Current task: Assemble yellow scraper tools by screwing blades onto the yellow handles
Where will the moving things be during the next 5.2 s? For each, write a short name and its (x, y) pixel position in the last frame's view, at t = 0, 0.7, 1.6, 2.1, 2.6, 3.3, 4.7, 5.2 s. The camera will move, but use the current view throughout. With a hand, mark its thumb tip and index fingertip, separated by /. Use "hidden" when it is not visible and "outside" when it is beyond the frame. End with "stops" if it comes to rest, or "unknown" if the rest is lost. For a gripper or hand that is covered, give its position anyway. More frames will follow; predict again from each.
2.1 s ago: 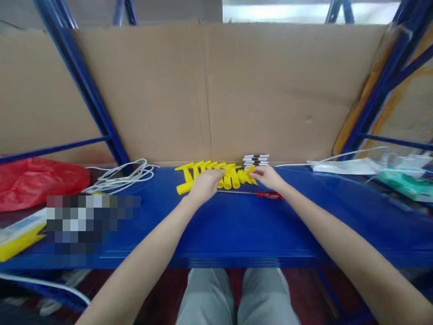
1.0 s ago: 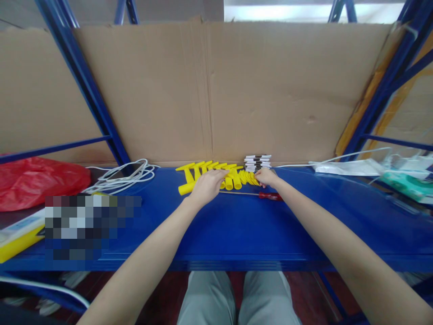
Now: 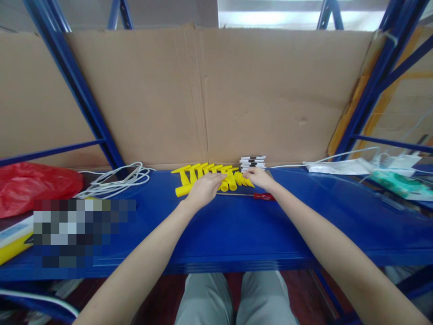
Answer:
yellow scraper handle: (200, 185) (233, 171) (174, 176) (176, 174) (173, 178) (173, 178) (171, 177) (168, 176)
left hand: (219, 182)/(227, 177) (224, 186)/(229, 172) (175, 180)/(173, 174) (179, 177)/(174, 173) (169, 174)/(154, 168) (174, 170)/(159, 167) (179, 183)/(177, 179) (171, 185)/(166, 177)
right hand: (244, 174)/(244, 179) (249, 159)/(250, 164) (254, 158)/(254, 163) (259, 158)/(259, 162) (262, 159)/(262, 162) (289, 158)/(285, 160) (273, 173)/(269, 174) (274, 174)/(270, 175)

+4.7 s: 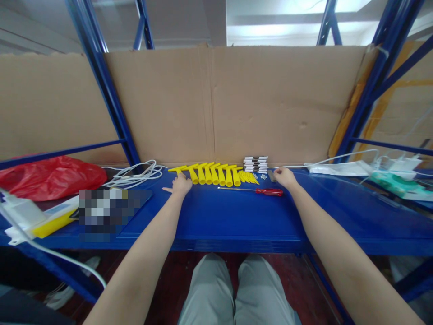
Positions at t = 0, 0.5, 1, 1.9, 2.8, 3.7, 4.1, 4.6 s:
yellow scraper handle: (181, 174) (178, 173) (178, 166) (180, 151) (200, 196) (208, 203) stops
red-handled screwdriver: (258, 191) (258, 191) (258, 191) (258, 191) (256, 190) (288, 185) stops
left hand: (188, 180)/(186, 176) (180, 181)/(175, 175) unknown
right hand: (275, 174)/(272, 174) (276, 174)/(272, 175) (276, 174)/(272, 175) (276, 173)/(271, 175) (251, 190)/(251, 191) (287, 186)/(283, 187) (282, 181)/(278, 183) (271, 174)/(276, 177)

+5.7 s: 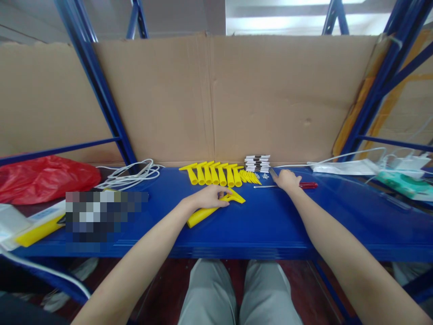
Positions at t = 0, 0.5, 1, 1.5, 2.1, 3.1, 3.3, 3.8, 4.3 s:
yellow scraper handle: (210, 208) (210, 208) (211, 208) (208, 203) (211, 193) (212, 195) stops
metal scraper blade: hidden (274, 174) (276, 175) (290, 161) (241, 179) (237, 187) stops
left hand: (229, 204)/(233, 194) (229, 204)/(233, 195) (229, 204)/(233, 195) (224, 203)/(229, 192) (224, 194)/(228, 188) (226, 195)/(229, 189) (226, 195)/(229, 188) (225, 195)/(233, 178) (227, 195)/(238, 186)
right hand: (272, 171)/(279, 174) (276, 174)/(278, 177) (282, 173)/(280, 175) (289, 158)/(286, 161) (248, 176)/(250, 179) (242, 196)/(245, 196) (241, 198)/(244, 198) (241, 199)/(244, 199) (236, 196)/(243, 196)

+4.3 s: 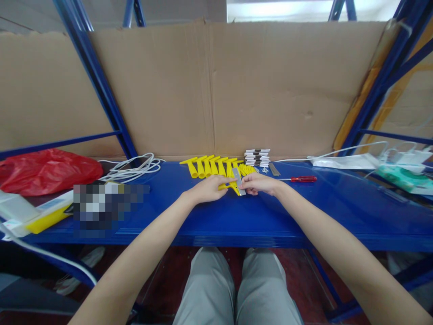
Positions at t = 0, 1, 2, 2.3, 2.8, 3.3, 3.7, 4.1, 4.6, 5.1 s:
metal scraper blade: (239, 181) (240, 182) (245, 185) (243, 184) (243, 182) (239, 178) (241, 185) (241, 193) stops
left hand: (226, 188)/(238, 179) (228, 189)/(237, 180) (231, 191)/(243, 182) (230, 190)/(242, 181) (229, 188)/(241, 181) (227, 186)/(237, 178) (230, 191)/(240, 184) (231, 198)/(240, 193) stops
right hand: (235, 189)/(242, 189) (237, 189)/(245, 190) (239, 174)/(245, 179) (239, 178)/(242, 182) (237, 178)/(244, 182) (236, 185)/(242, 190) (242, 175)/(248, 183) (258, 174)/(258, 179) (254, 174)/(257, 177) (252, 173)/(255, 172)

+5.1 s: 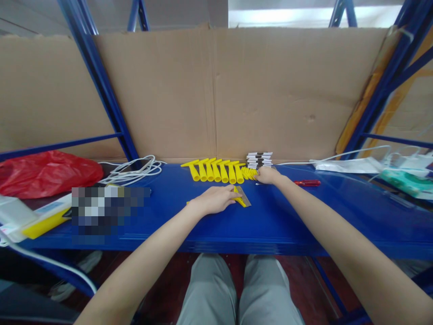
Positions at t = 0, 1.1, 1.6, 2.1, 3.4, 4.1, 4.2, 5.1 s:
metal scraper blade: (244, 196) (244, 196) (243, 195) (243, 196) hidden hidden hidden (253, 191)
yellow clamp plate: (258, 174) (265, 160) (250, 172) (247, 183) (241, 195) (243, 195) (244, 194) (248, 191)
right hand: (255, 177)/(257, 176) (268, 163)/(266, 167) (252, 165)/(254, 167) (244, 179)/(248, 178) (239, 189)/(245, 190) (240, 184)/(248, 185) (241, 181)/(248, 183) (241, 177)/(244, 179)

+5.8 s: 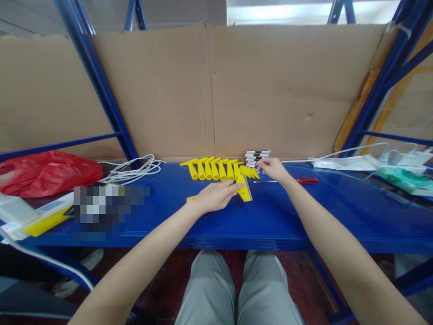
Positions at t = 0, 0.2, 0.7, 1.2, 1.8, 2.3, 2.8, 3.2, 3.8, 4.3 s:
metal scraper blade: (249, 189) (249, 190) (250, 193) (250, 193) (250, 195) (251, 196) stops
small silver screw: hidden hidden hidden hidden (263, 174) (241, 177) (240, 181) (241, 181) (242, 185) (242, 186)
left hand: (234, 193)/(243, 186) (235, 194)/(244, 187) (237, 196)/(244, 190) (237, 197)/(245, 190) stops
right hand: (257, 165)/(255, 169) (269, 167)/(266, 170) (265, 174)/(256, 173) (264, 175)/(258, 178) (263, 175)/(261, 178) (241, 174)/(242, 176) (239, 178)/(242, 181) (241, 178)/(242, 181) (242, 183)/(243, 185) (241, 185)/(243, 186)

